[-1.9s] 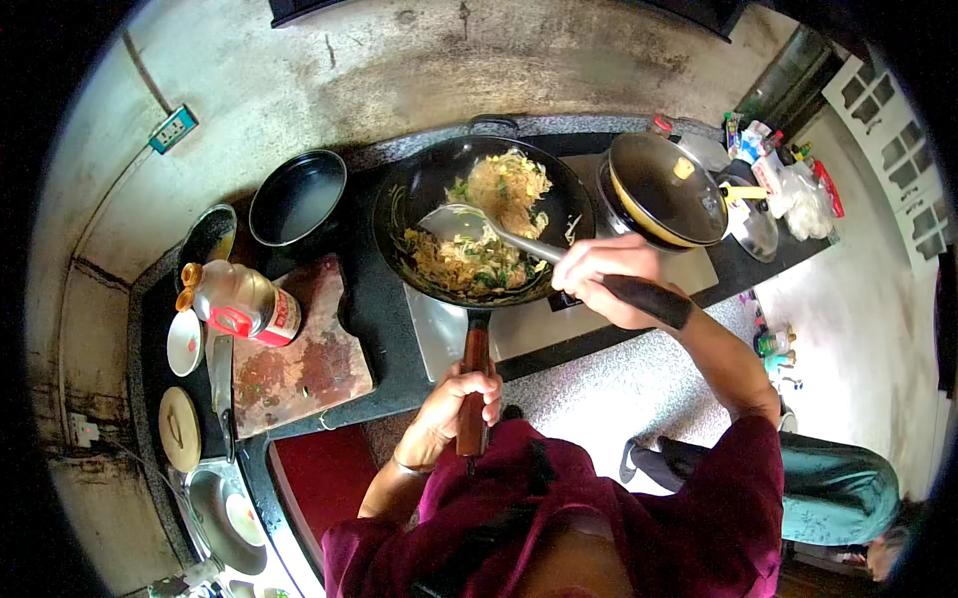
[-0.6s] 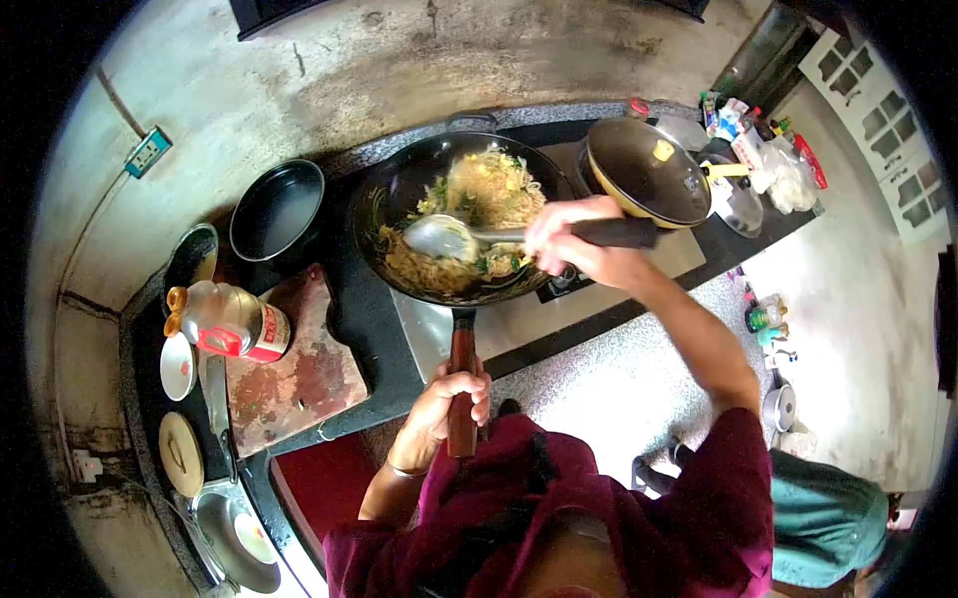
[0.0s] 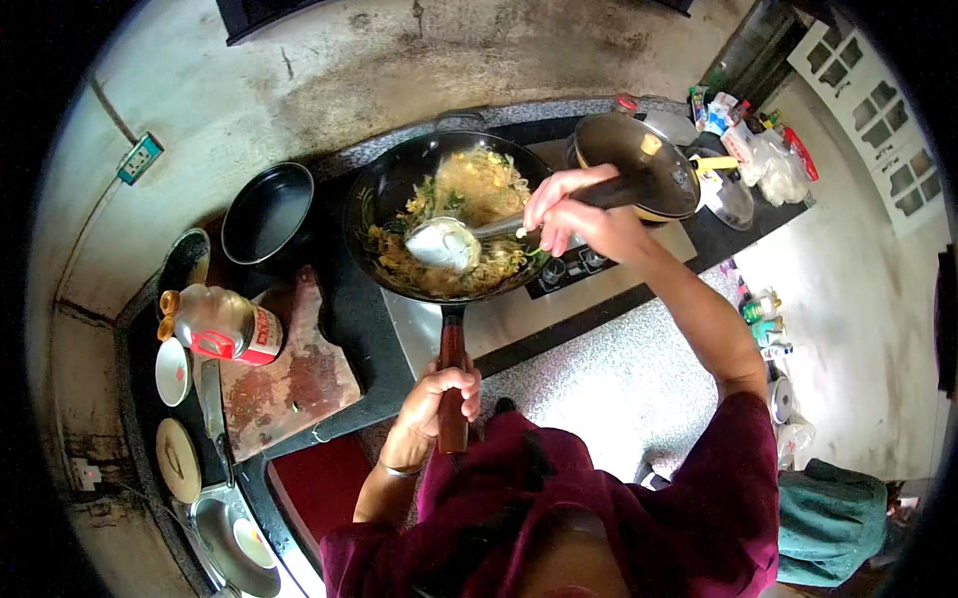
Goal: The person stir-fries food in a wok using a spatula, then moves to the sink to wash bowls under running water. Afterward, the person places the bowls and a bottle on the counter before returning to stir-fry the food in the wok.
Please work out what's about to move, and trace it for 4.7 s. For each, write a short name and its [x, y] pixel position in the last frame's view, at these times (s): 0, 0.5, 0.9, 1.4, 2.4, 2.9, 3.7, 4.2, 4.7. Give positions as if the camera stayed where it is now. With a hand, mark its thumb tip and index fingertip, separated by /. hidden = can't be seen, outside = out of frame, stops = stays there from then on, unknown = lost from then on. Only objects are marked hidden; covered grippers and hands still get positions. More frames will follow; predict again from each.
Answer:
metal spatula with dark handle: [524, 220] [543, 219] [561, 154] [496, 162] [458, 167] [527, 269] [535, 254] [509, 227] [516, 195]
right hand: [547, 208]/[545, 220] [563, 224]/[559, 234] [565, 138]/[560, 150] [498, 153]/[496, 166] [472, 173]/[467, 187] [573, 308]/[577, 295] [575, 302]/[576, 294] [540, 230]/[541, 244] [537, 209]/[534, 212]

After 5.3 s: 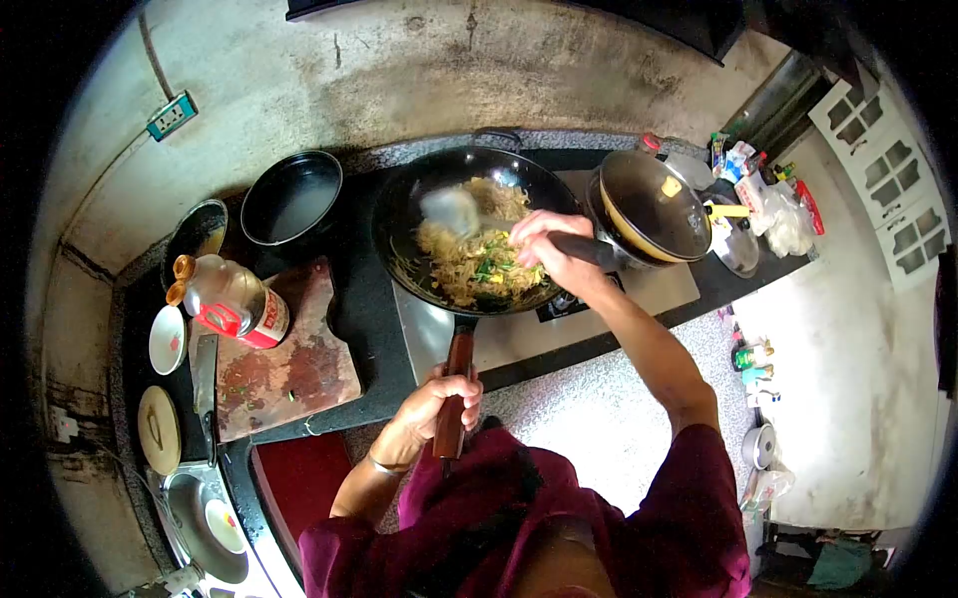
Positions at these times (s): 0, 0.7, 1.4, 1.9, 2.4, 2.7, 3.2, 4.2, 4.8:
metal spatula with dark handle: [515, 229] [548, 268] [521, 248] [538, 248] [545, 239] [574, 244] [558, 236] [607, 222] [529, 268]
right hand: [529, 238]/[523, 243] [576, 280]/[579, 285] [544, 247]/[537, 260] [561, 247]/[555, 259] [564, 239]/[558, 249] [589, 251]/[591, 258] [582, 227]/[577, 241] [647, 235]/[645, 244] [526, 292]/[527, 288]

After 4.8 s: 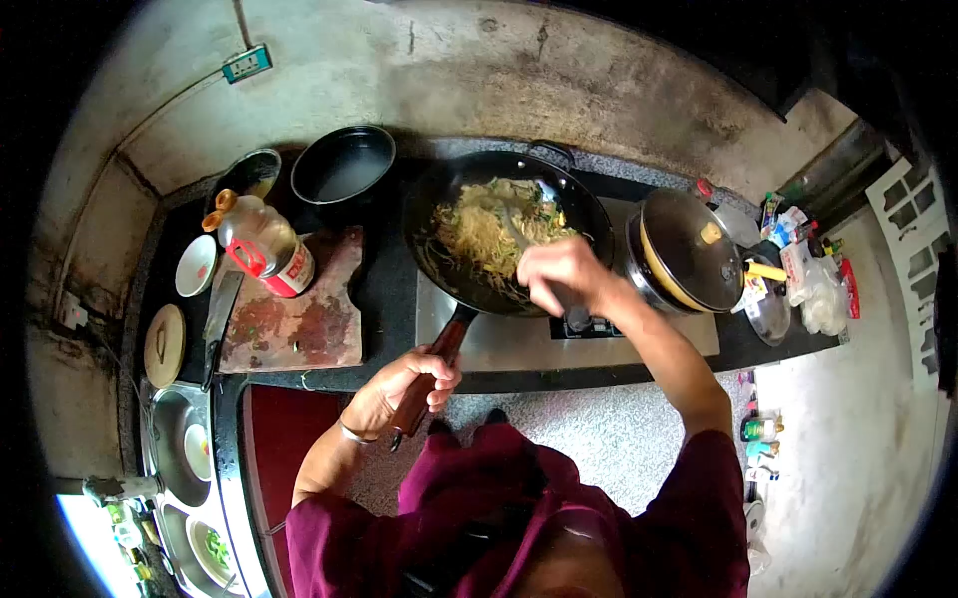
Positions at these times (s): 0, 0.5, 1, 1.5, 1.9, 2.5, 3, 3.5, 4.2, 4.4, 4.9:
metal spatula with dark handle: [540, 271] [537, 276] [583, 222] [588, 210] [595, 254] [602, 167] [600, 201] [540, 184] [567, 206] [533, 258] [565, 235]
right hand: [532, 294]/[533, 289] [551, 315]/[554, 313] [602, 235]/[593, 245] [596, 220]/[587, 223] [601, 262]/[602, 266] [578, 122]/[596, 142] [600, 198]/[601, 210] [565, 179]/[556, 190] [576, 226]/[577, 229] [544, 297]/[551, 298] [575, 253]/[572, 256]

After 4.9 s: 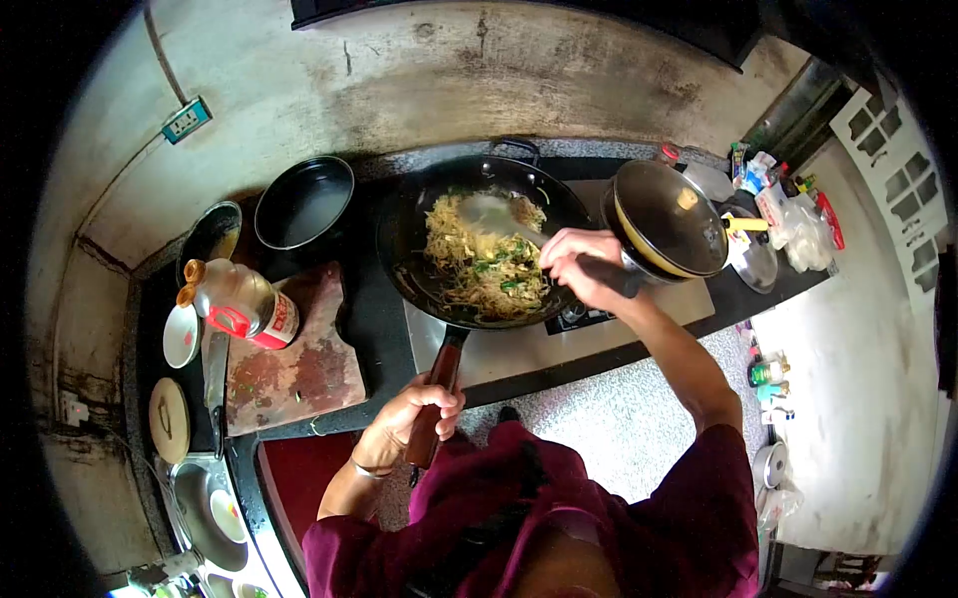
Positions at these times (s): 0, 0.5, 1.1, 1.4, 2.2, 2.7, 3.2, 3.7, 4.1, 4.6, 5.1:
black wok with wooden handle: [486, 245] [477, 249] [475, 249] [470, 250] [463, 249] [477, 249] [473, 249] [468, 250] [468, 248] [476, 245] [476, 244]
metal spatula with dark handle: [546, 244] [538, 237] [531, 254] [551, 236] [529, 267] [525, 251] [536, 290] [552, 249] [558, 252] [537, 177] [526, 227]
right hand: [560, 260]/[557, 265] [550, 242]/[548, 250] [556, 259]/[547, 268] [567, 255]/[567, 256] [552, 285]/[556, 289] [538, 285]/[540, 281] [551, 336]/[558, 326] [565, 270]/[569, 272] [588, 248]/[586, 261] [547, 158]/[539, 163] [558, 230]/[551, 243]

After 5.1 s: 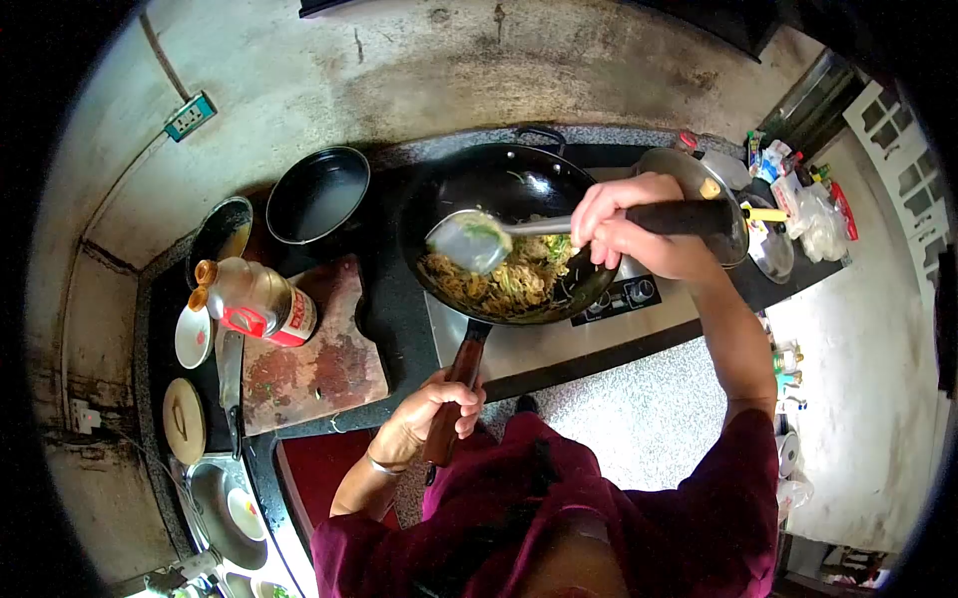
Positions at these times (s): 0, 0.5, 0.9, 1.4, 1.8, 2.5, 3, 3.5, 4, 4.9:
metal spatula with dark handle: [570, 224] [555, 161] [526, 223] [628, 260] [586, 224] [557, 234] [553, 185] [572, 280] [559, 262] [593, 242]
right hand: [603, 227]/[596, 241] [563, 151]/[557, 163] [548, 233]/[548, 244] [656, 274]/[662, 281] [591, 231]/[583, 235] [568, 239]/[569, 256] [577, 166]/[566, 178] [584, 304]/[600, 301] [563, 305]/[575, 302] [607, 287]/[616, 283]

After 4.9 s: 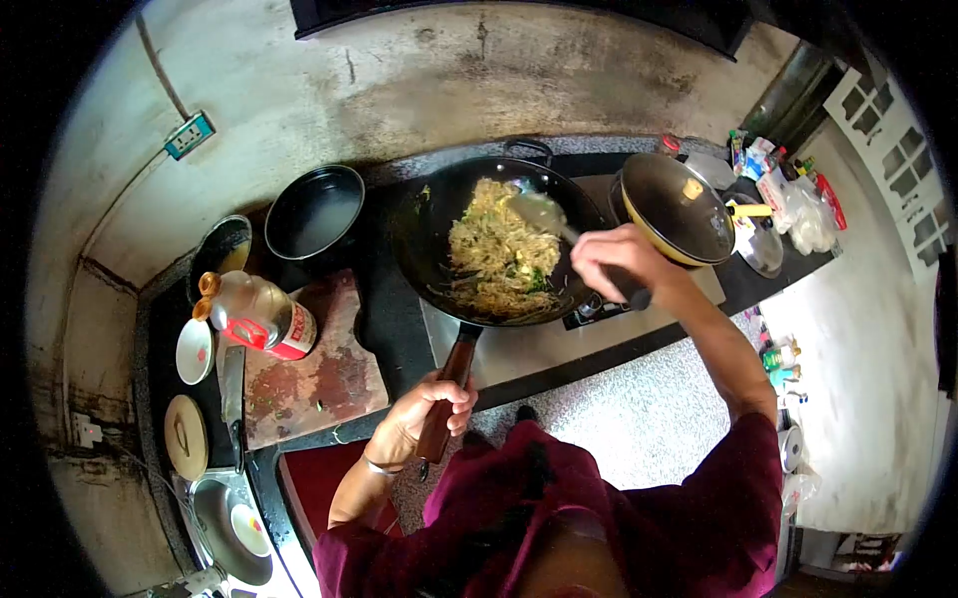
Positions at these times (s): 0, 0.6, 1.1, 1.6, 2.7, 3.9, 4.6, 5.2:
metal spatula with dark handle: [576, 241] [578, 246] [553, 257] [568, 240] [600, 267] [550, 277] [565, 291] [565, 291]
left hand: [465, 395]/[470, 387] [465, 395]/[471, 384] [464, 394]/[468, 387] [462, 394]/[468, 384] [463, 394]/[469, 384] [391, 385]/[438, 372] [402, 446]/[438, 406] [440, 531]/[444, 477]
right hand: [593, 282]/[600, 278] [584, 252]/[589, 263] [562, 271]/[568, 277] [569, 261]/[580, 263] [611, 285]/[614, 289] [584, 320]/[581, 304] [641, 292]/[638, 274] [503, 552]/[473, 551]

